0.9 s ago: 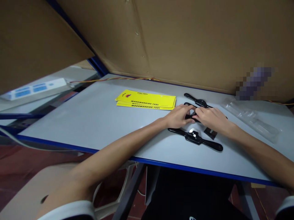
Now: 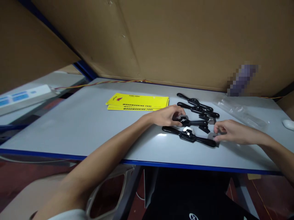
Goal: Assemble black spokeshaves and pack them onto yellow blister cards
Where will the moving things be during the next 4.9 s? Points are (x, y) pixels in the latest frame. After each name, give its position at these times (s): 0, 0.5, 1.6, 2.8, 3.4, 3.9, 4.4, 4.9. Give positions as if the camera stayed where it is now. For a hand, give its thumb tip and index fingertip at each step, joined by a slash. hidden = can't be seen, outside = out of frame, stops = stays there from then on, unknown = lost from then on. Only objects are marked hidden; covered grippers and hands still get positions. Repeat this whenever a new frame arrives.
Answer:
black spokeshave body: (198, 109) (198, 109) (186, 109) (188, 108) hidden hidden (190, 107) (188, 107)
slotted steel blade: (213, 137) (213, 140) (211, 119) stops
black cap iron: (204, 128) (204, 128) (204, 128) (204, 128) (203, 126) (198, 116) (188, 106) (187, 106)
small silver screw: hidden hidden hidden hidden hidden hidden (212, 109) (192, 102)
left hand: (181, 124)/(183, 118) (183, 111)/(188, 107) (180, 108)/(182, 110) (182, 105)/(184, 105) (199, 127)/(205, 125) (193, 117)/(197, 119) (188, 108)/(192, 103) (185, 110)/(188, 105)
right hand: (213, 138)/(216, 135) (213, 138)/(215, 135) (207, 118)/(215, 119) (209, 118)/(211, 117) (210, 121)/(211, 122) (210, 121)/(212, 123) (214, 108)/(214, 111) (194, 103)/(194, 104)

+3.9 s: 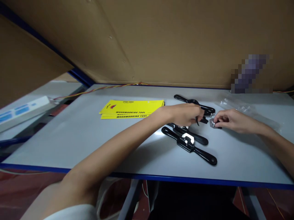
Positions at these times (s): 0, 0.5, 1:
black cap iron: (198, 120) (187, 109) (186, 109)
small silver screw: hidden (214, 111) (190, 105)
left hand: (193, 122)/(198, 124) (187, 111)/(191, 104) (184, 113)/(187, 107)
right hand: (212, 125)/(215, 126) (215, 111)/(216, 114) (193, 105)/(194, 107)

